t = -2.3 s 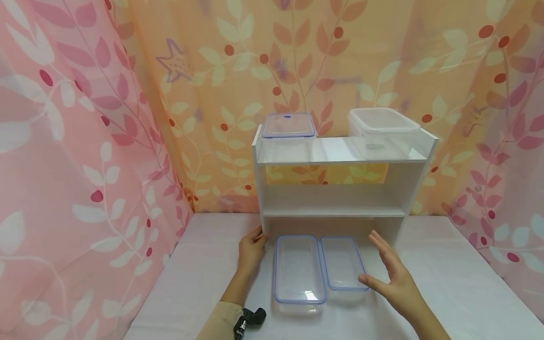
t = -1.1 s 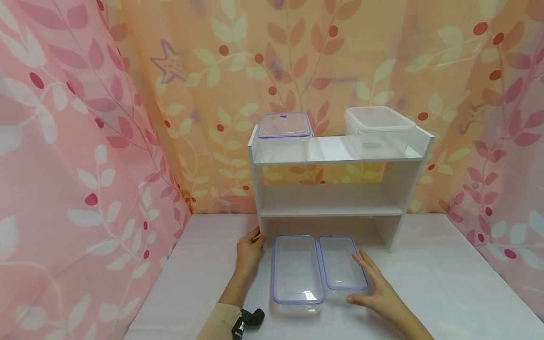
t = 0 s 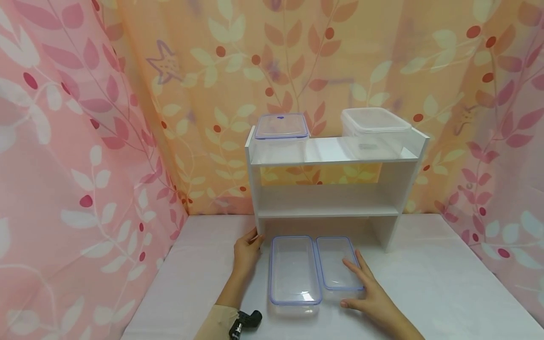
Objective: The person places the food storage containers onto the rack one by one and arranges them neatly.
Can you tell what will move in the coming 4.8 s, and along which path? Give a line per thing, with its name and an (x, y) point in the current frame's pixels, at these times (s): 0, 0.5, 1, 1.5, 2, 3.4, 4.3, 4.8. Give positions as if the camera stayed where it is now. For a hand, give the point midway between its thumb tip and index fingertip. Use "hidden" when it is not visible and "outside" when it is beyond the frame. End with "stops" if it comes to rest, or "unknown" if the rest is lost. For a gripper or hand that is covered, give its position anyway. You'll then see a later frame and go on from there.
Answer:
small clear container with blue-rimmed lid: (339, 267) (339, 267) (342, 263) (343, 260) (345, 257) (331, 241) (317, 222) (310, 213)
right hand: (344, 284) (344, 284) (348, 279) (351, 277) (353, 274) (342, 257) (327, 236) (318, 226)

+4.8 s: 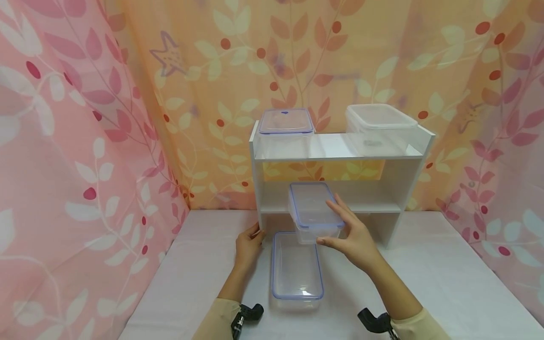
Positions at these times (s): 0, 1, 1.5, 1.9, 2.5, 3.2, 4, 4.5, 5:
small clear container with blue-rimmed lid: (314, 210) (304, 193) (296, 188) (292, 186) (289, 186) (283, 187) stops
right hand: (322, 222) (308, 202) (300, 195) (295, 193) (292, 193) (285, 193) (286, 191) (289, 192) (296, 201)

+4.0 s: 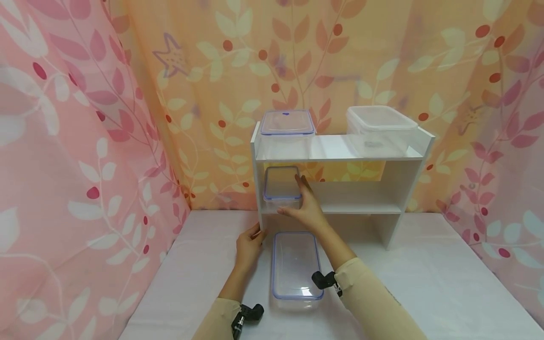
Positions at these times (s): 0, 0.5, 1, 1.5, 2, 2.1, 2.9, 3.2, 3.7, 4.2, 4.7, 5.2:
right hand: (287, 192) (290, 192) (297, 201) (301, 214) (306, 230) (307, 233) (306, 256) (307, 262) (306, 269) (306, 275) (305, 282) (305, 287)

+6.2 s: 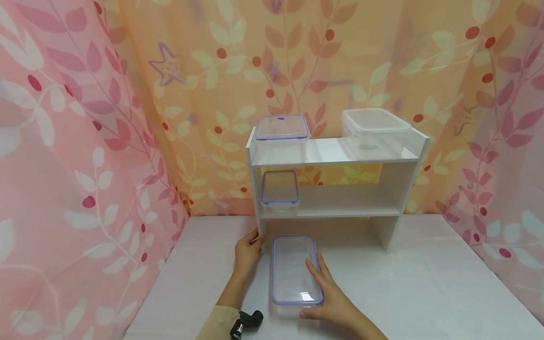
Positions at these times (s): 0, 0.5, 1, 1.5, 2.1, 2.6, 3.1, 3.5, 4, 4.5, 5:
large clear container with blue-rimmed lid: (297, 274) (297, 274) (297, 272) (297, 269) (300, 271) (313, 271) (328, 265) (338, 259) (355, 245) (366, 229) (368, 217)
right hand: (303, 289) (305, 288) (305, 286) (305, 284) (313, 287) (329, 292) (345, 289) (357, 283) (376, 268) (388, 248) (391, 233)

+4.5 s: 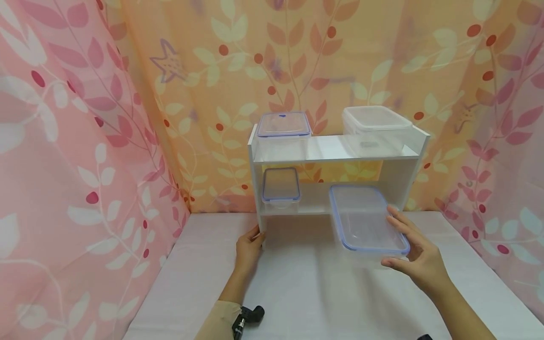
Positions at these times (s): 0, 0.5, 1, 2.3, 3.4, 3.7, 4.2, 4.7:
large clear container with blue-rimmed lid: (366, 226) (368, 214) (370, 203) (362, 189) stops
right hand: (388, 244) (391, 229) (391, 215) (379, 196) stops

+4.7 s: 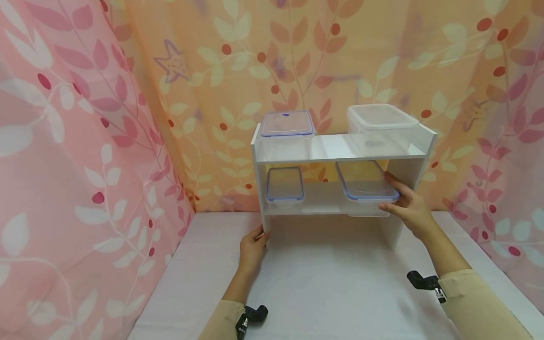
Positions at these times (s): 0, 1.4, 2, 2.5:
right hand: (385, 194) (402, 202) (410, 214) (412, 230)

